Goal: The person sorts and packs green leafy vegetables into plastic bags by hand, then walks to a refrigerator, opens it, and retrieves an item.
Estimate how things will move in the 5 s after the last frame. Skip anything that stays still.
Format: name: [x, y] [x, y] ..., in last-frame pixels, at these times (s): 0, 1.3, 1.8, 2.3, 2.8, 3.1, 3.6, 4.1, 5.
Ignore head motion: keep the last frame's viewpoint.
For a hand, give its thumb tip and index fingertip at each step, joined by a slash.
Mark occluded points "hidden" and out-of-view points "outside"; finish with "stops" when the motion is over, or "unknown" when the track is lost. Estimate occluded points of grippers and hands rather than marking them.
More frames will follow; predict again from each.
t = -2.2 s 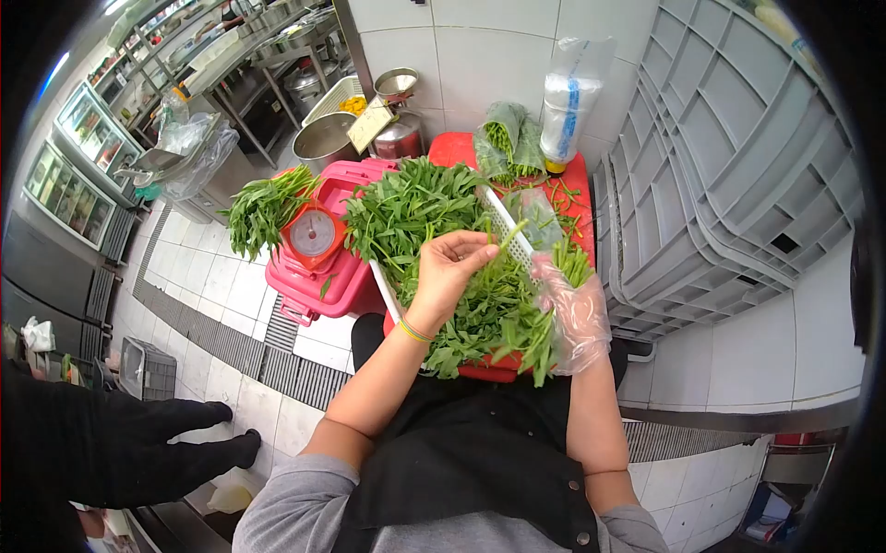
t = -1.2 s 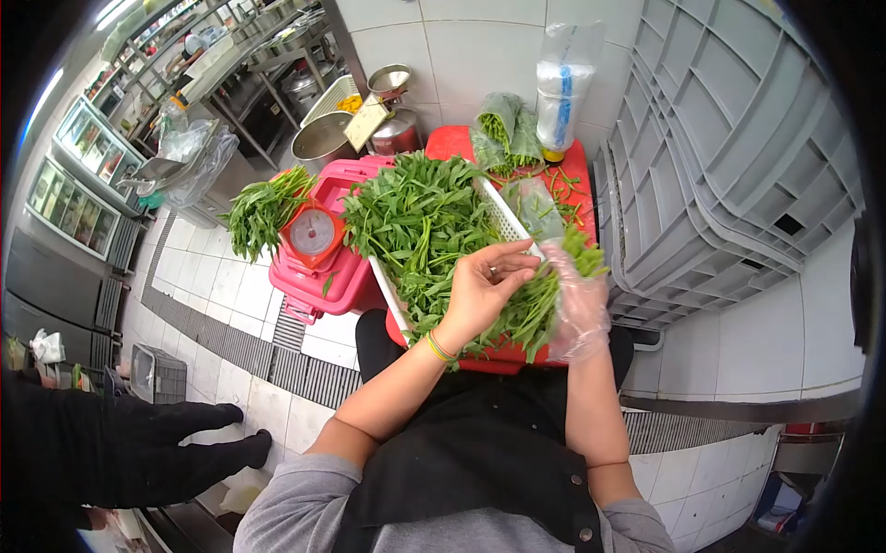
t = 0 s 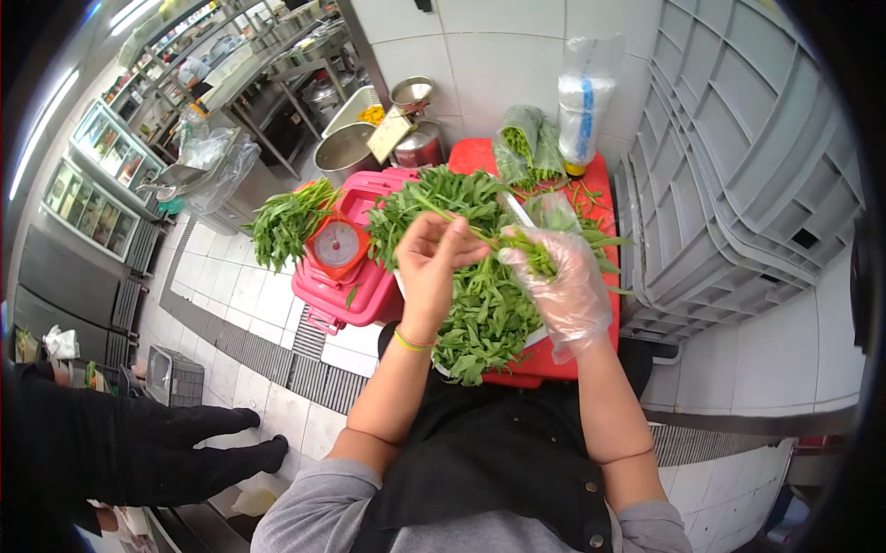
bunch of green leafy stems: [543, 254] [626, 308] [572, 296] [632, 299] [606, 323] [592, 314] [613, 330] [635, 337] [549, 311]
left hand: [457, 221]/[460, 223] [474, 255]/[471, 257] [488, 258]/[487, 247] [513, 319]/[512, 282] [580, 294]/[583, 273] [587, 293]/[585, 282] [518, 284]/[518, 275] [524, 284]/[512, 264] [489, 318]/[506, 300]
right hand: [511, 256]/[517, 234] [644, 269]/[642, 266] [552, 261]/[555, 249] [666, 273]/[660, 264] [619, 295]/[613, 293] [586, 296]/[594, 281] [633, 294]/[630, 289] [659, 294]/[656, 286] [535, 282]/[538, 261]

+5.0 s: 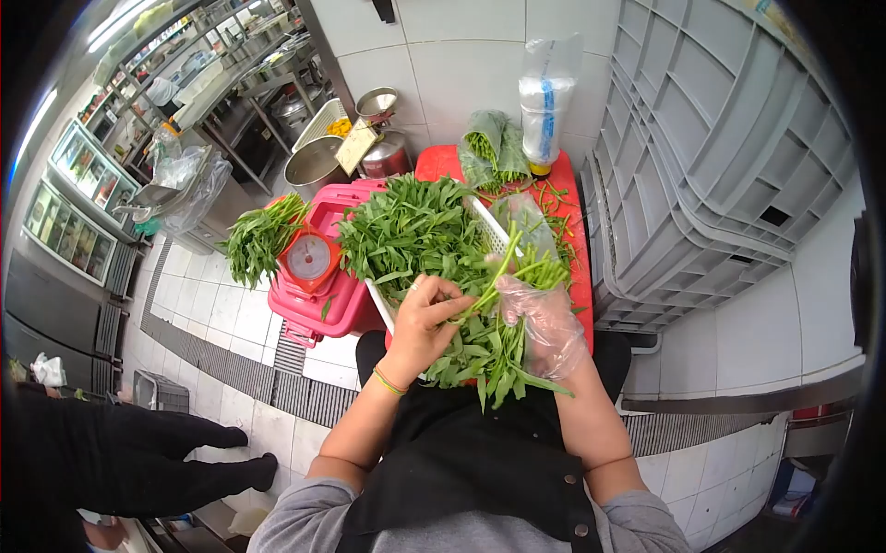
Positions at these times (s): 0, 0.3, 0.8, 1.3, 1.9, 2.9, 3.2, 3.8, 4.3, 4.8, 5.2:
bunch of green leafy stems: [515, 307] [510, 316] [510, 305] [512, 300] [505, 301] [521, 343] [534, 354] [514, 329] [550, 318] [552, 303] [573, 282]
left hand: [458, 318]/[473, 300] [478, 326]/[476, 279] [491, 299]/[482, 259] [488, 305]/[492, 289] [483, 292]/[476, 281] [504, 296]/[506, 282] [506, 328]/[514, 317] [483, 341]/[489, 335] [460, 284]/[466, 244] [541, 304]/[541, 279] [494, 260]/[493, 235]
right hand: [499, 280]/[501, 259] [507, 288]/[502, 281] [491, 291]/[505, 263] [488, 292]/[497, 275] [479, 309]/[489, 273] [517, 294]/[510, 292] [523, 314]/[512, 322] [513, 346]/[509, 335] [552, 291]/[553, 281] [559, 272]/[562, 260] [623, 251]/[609, 251]

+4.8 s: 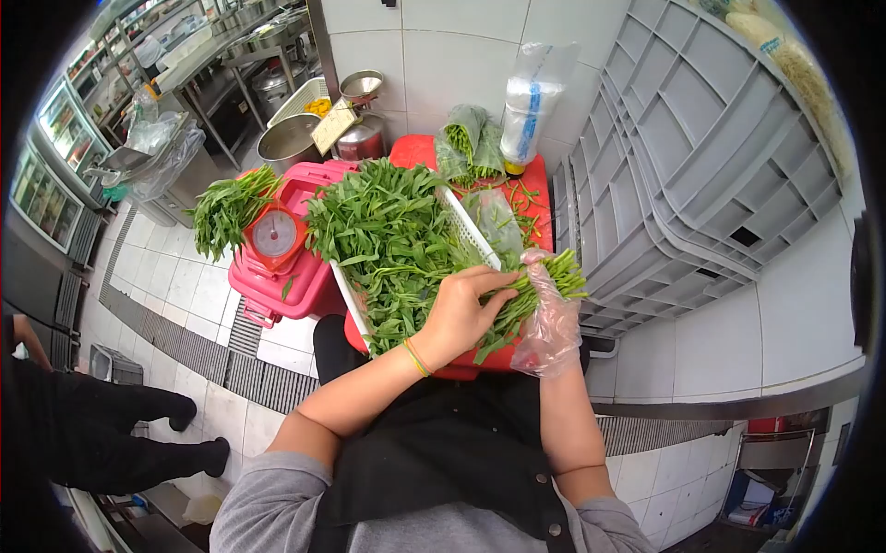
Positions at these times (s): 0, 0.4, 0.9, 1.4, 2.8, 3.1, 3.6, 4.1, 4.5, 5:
bunch of green leafy stems: [523, 296] [545, 277] [496, 292] [359, 264] [232, 196] stops
left hand: [512, 297]/[514, 272] [471, 248]/[472, 223] [490, 331]/[488, 230] [342, 281]/[345, 260] [257, 150]/[228, 168] [254, 138]/[233, 165] [247, 136]/[238, 169] [354, 190]/[346, 181] [409, 265]/[408, 265] [420, 241]/[435, 249]
right hand: [532, 267]/[535, 256] [598, 252]/[584, 250] [512, 257]/[502, 260] [420, 274]/[409, 250] [472, 291]/[461, 281] [476, 291]/[466, 282] [477, 293]/[468, 284] [500, 287]/[495, 275] [504, 301]/[501, 291] [461, 255]/[458, 243]

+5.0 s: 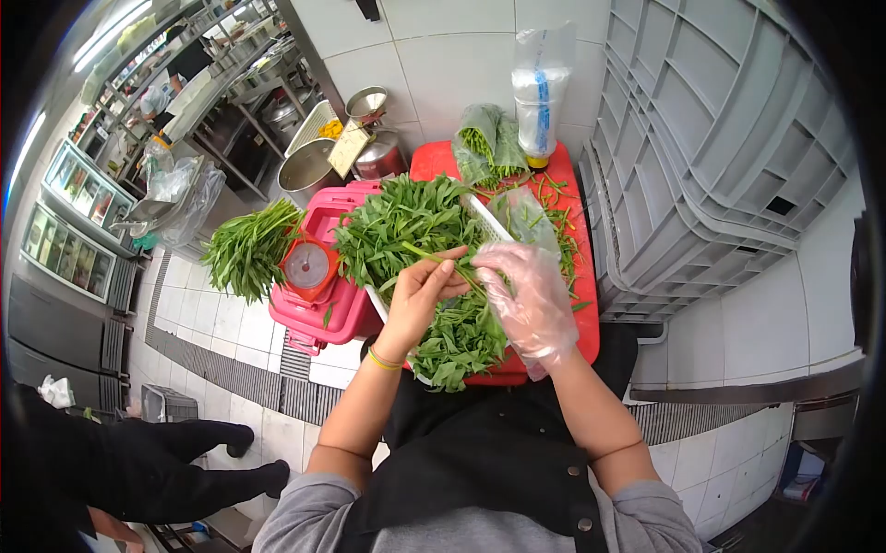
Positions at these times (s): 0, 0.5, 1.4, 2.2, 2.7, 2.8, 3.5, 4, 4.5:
small bunch of green leafy stems: [451, 265] [469, 332] [591, 319] [597, 335] [599, 348] [584, 342] [493, 287] [501, 308] [602, 320]
left hand: [446, 262]/[463, 267] [465, 327]/[472, 318] [519, 214]/[511, 193] [432, 294]/[433, 290] [389, 270]/[392, 263] [386, 257]/[388, 249] [474, 281]/[468, 276] [478, 281]/[478, 277] [521, 293]/[517, 269]
right hand: [487, 273]/[483, 261] [482, 323]/[480, 329] [615, 286]/[605, 286] [607, 289]/[602, 289] [601, 304]/[600, 301] [582, 302]/[579, 297] [480, 285]/[476, 280] [490, 305]/[493, 304] [625, 274]/[614, 265]

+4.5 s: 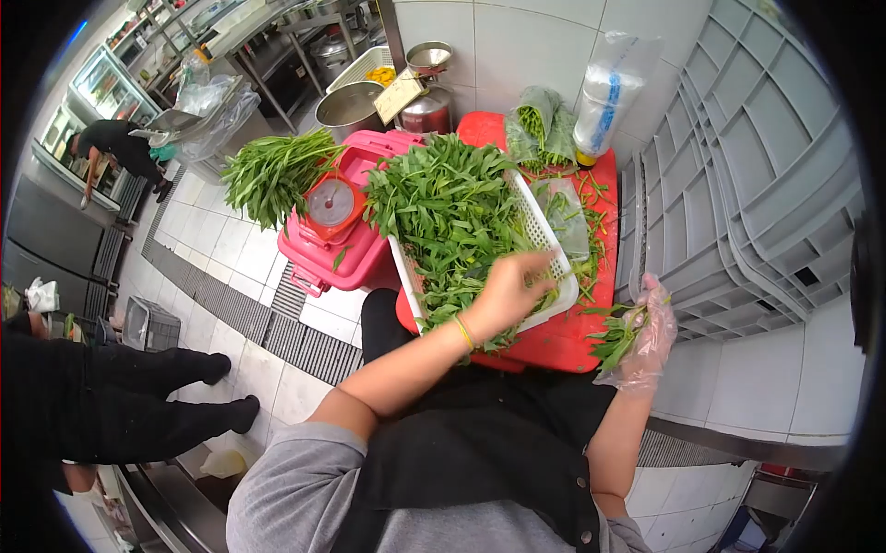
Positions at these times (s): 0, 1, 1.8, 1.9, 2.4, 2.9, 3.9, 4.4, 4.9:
small bunch of green leafy stems: [623, 330] [575, 328] [537, 291] [539, 292] [537, 279] [534, 286] [530, 286] [597, 315] [607, 341]
left hand: [553, 283]/[555, 257] [447, 212]/[444, 204] [493, 272]/[493, 263] [493, 266]/[493, 257] [486, 256]/[477, 231] [520, 278]/[517, 268] [501, 270]/[505, 262] [568, 227]/[574, 191] [475, 268]/[469, 261]
right hand: [656, 292]/[648, 281] [594, 284]/[578, 283] [570, 256]/[542, 245] [569, 257]/[543, 243] [552, 253]/[537, 244] [530, 251]/[529, 265] [528, 273]/[527, 266] [592, 311]/[585, 307] [619, 305]/[611, 292]

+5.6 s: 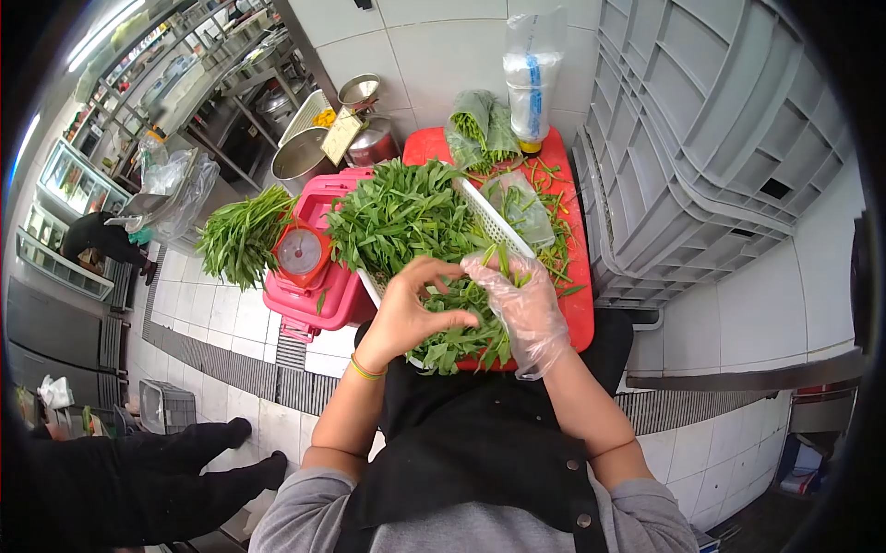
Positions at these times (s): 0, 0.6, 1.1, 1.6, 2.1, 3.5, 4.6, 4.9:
small bunch of green leafy stems: [496, 297] [507, 319] [596, 291] [581, 296] [590, 304] [556, 326] [492, 316] [496, 311]
left hand: [472, 316]/[464, 278] [461, 307]/[457, 301] [480, 300]/[474, 275] [432, 304]/[429, 275] [390, 256]/[381, 240] [426, 225]/[420, 210] [457, 241]/[455, 239] [480, 258]/[473, 254]
right hand: [472, 270]/[475, 271] [481, 326]/[489, 323] [621, 255]/[610, 250] [607, 257]/[596, 253] [616, 268]/[610, 265] [564, 276]/[560, 279] [479, 285]/[478, 289] [472, 272]/[466, 267]

